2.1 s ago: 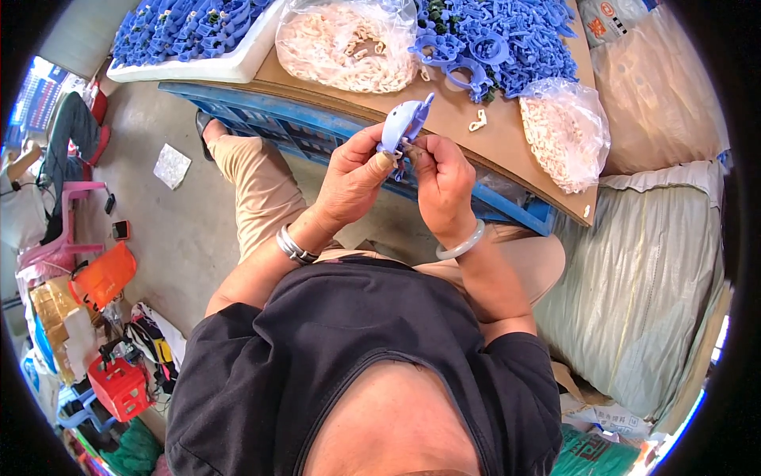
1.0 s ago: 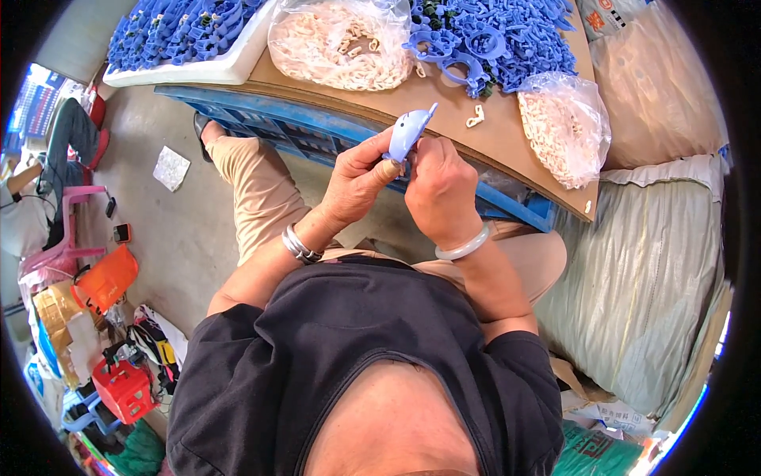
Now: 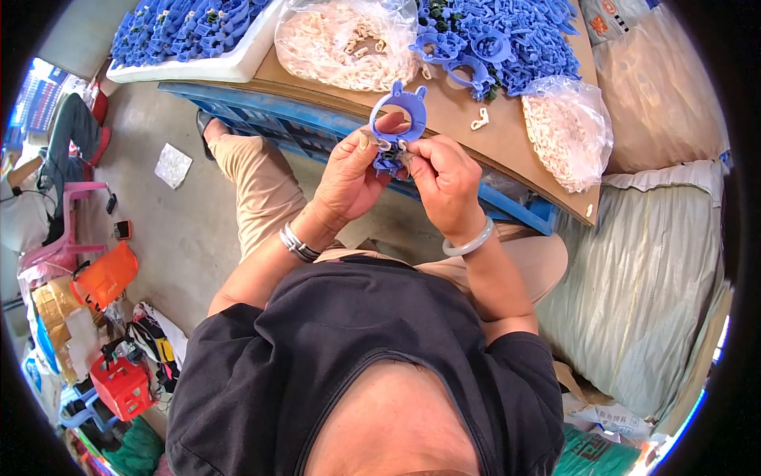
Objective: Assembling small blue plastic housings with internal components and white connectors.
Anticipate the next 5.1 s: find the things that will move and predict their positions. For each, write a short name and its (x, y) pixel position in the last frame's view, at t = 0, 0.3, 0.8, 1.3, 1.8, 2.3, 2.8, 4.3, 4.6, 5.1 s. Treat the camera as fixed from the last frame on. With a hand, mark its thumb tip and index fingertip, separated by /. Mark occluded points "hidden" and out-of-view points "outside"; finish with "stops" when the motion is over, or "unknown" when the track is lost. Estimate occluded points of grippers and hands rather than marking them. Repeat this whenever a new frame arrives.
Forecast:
blue plastic housing with ears: (396, 129) (404, 132) (405, 129) (413, 137) (405, 137) (408, 131) (386, 124) (403, 133) (397, 138) (395, 139)
small blue plastic limb piece: hidden hidden hidden hidden hidden hidden hidden (443, 137) (409, 154) (407, 154)
small white plastic connector: (403, 145) (405, 151) (408, 148) (405, 158) (396, 159) hidden hidden hidden hidden hidden
left hand: (372, 137)/(397, 116) (383, 150)/(404, 122) (374, 131)/(402, 112) (387, 133)/(404, 129) (382, 138)/(388, 127) (389, 167)/(394, 144) (362, 137)/(368, 128) (362, 127)/(383, 136) stops
right hand: (417, 154)/(414, 149) (417, 159)/(417, 155) (425, 146)/(441, 120) (435, 136)/(431, 115) (424, 140)/(423, 119) (424, 136)/(424, 129) (473, 113)/(472, 100) (448, 142)/(444, 127) (426, 152)/(415, 140) (419, 164)/(407, 155)

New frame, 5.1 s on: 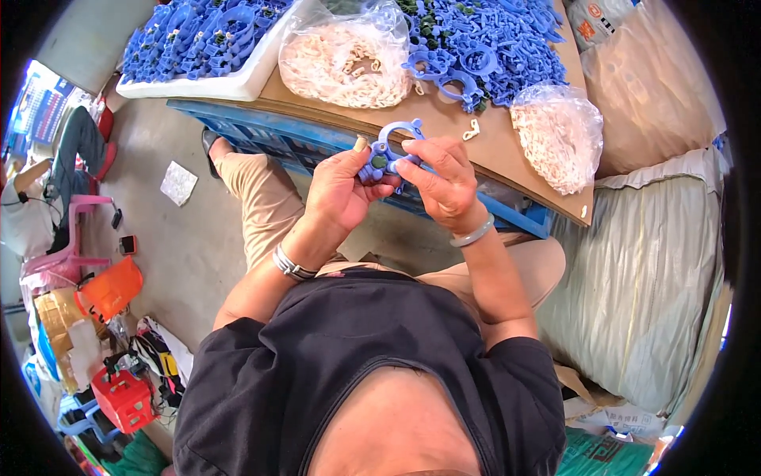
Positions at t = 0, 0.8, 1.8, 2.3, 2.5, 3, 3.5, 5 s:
blue plastic housing with ears: (391, 151) (406, 137) (397, 136) (402, 148) (407, 158) (403, 182) (404, 179) (410, 180)
small blue plastic limb piece: hidden hidden hidden (510, 114) (485, 119) (406, 165) stops
left hand: (356, 140)/(375, 150) (376, 150)/(386, 137) (365, 144)/(380, 142) (367, 148)/(381, 153) (370, 150)/(385, 156) (385, 155)/(400, 171) (385, 151)/(399, 172) (396, 170)/(403, 182)
right hand: (414, 174)/(402, 165) (421, 163)/(438, 113) (498, 119)/(498, 98) (506, 118)/(508, 105) (492, 124)/(490, 109) (427, 170)/(413, 157) (422, 173)/(416, 159) (422, 185)/(418, 174)

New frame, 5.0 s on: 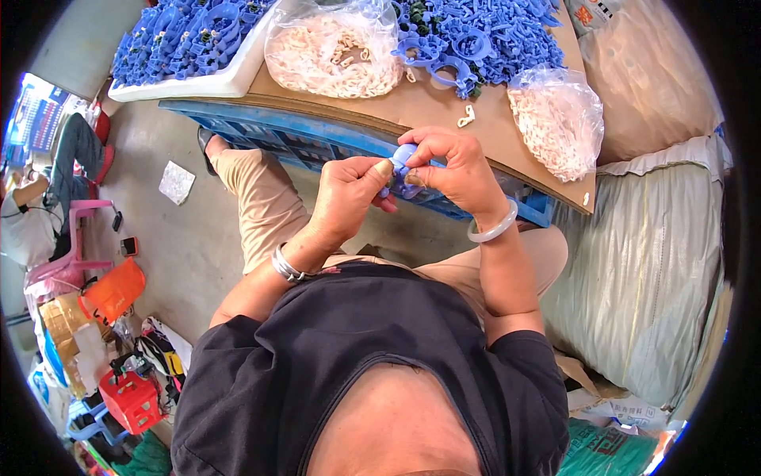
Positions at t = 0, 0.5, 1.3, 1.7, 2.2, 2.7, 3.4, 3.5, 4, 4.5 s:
blue plastic housing with ears: (403, 170) (395, 121) (346, 93) (169, 6) hidden hidden hidden hidden hidden hidden
blue plastic housing with ears: hidden hidden hidden hidden hidden hidden (397, 173) (387, 177) (355, 160) (362, 152)
left hand: (388, 160)/(397, 172) (366, 137)/(382, 126) (317, 106)/(336, 98) (174, 21)/(163, 18) (189, 15)/(178, 7) (328, 150)/(330, 136) (368, 151)/(403, 162) (364, 162)/(398, 172) (330, 159)/(360, 159) (333, 147)/(369, 148)
right hand: (415, 175)/(410, 164) (419, 147)/(435, 78) (441, 124)/(438, 89) (465, 111)/(457, 85) (465, 114)/(473, 83) (485, 55)/(499, 40) (429, 143)/(420, 138) (416, 148)/(408, 143) (484, 87)/(483, 85) (484, 88)/(484, 87)

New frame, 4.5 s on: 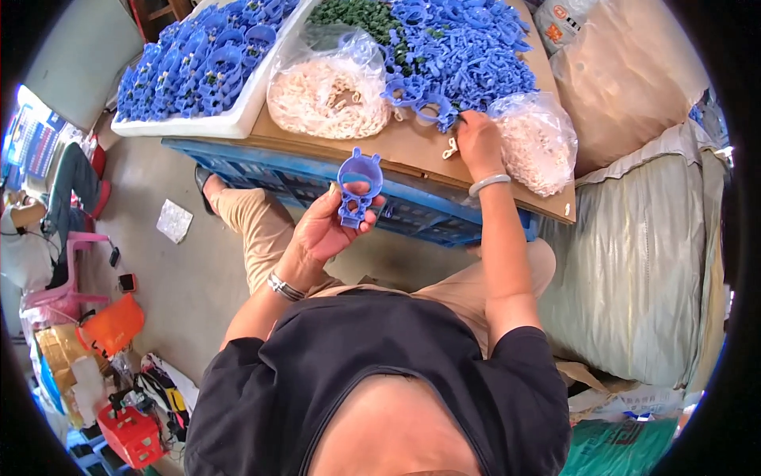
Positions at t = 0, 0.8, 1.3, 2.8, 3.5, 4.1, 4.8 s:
blue plastic housing with ears: (358, 188) (356, 175) (364, 183) (360, 189) (345, 179) (382, 187) (380, 192)
small dark green plastic insert: hidden (403, 167) (377, 193) (351, 205) (338, 198) (373, 207) hidden
small white plastic connector: hidden hidden hidden hidden (365, 146) (379, 194) hidden
left hand: (332, 185)/(364, 185) (328, 178)/(361, 164) (338, 182)/(366, 180) (331, 177)/(364, 182) (315, 177)/(349, 175) (351, 178)/(382, 182) (361, 186)/(379, 196)
right hand: (463, 121)/(463, 119) (418, 155)/(400, 152) (388, 185)/(381, 185) (353, 112)/(345, 107) (372, 144)/(366, 145) (393, 196)/(390, 193) (396, 213)/(382, 206)

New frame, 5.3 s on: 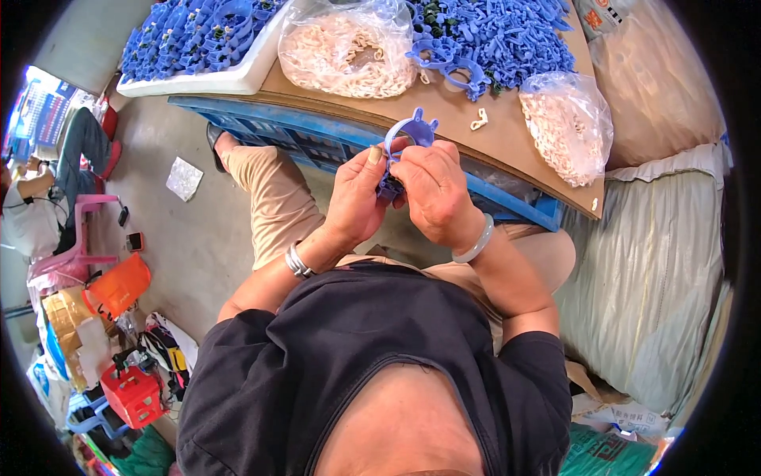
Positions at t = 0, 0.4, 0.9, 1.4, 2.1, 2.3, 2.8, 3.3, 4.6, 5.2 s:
blue plastic housing with ears: (402, 150) (399, 148) (405, 150) (406, 156) (404, 173) (407, 167) (403, 141) (398, 145) (414, 147) (402, 157)
small white plastic connector: hidden hidden (396, 178) hidden hidden hidden (414, 153) (403, 162) hidden (384, 170)
left hand: (375, 151)/(403, 144) (370, 151)/(394, 140) (372, 145)/(408, 140) (377, 143)/(409, 146) (385, 148)/(401, 171) (386, 149)/(409, 164) (372, 141)/(406, 139) (368, 141)/(401, 140) (383, 152)/(411, 136) (371, 152)/(400, 149)
right hand: (407, 181)/(398, 171) (401, 179)/(396, 171) (414, 182)/(410, 169) (417, 186)/(406, 170) (422, 191)/(408, 174) (419, 188)/(408, 174) (432, 157)/(423, 145) (428, 161)/(411, 151) (416, 173)/(411, 165) (474, 147)/(475, 132)

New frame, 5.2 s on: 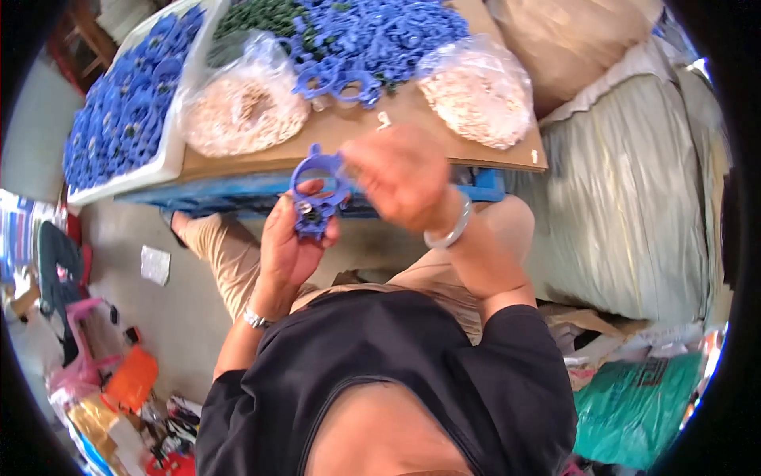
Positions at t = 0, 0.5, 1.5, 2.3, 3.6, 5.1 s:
blue plastic housing with ears: (317, 190) (326, 183) (330, 190) (320, 170) (319, 173) (318, 178)
small dark green plastic insert: (313, 215) (321, 209) (320, 215) (325, 199) (323, 196) (316, 199)
small white plastic connector: (304, 208) (311, 198) hidden (313, 192) (313, 196) (306, 191)
left hand: (287, 196)/(314, 183) (287, 187)/(325, 177) (302, 203)/(327, 182) (301, 200)/(315, 165) (301, 207)/(309, 170) (291, 191)/(313, 176)
right hand: (373, 159)/(363, 146) (509, 95)/(509, 91) (512, 81)/(508, 72) (351, 191)/(344, 185) (347, 182)/(345, 170) (410, 87)/(408, 81)

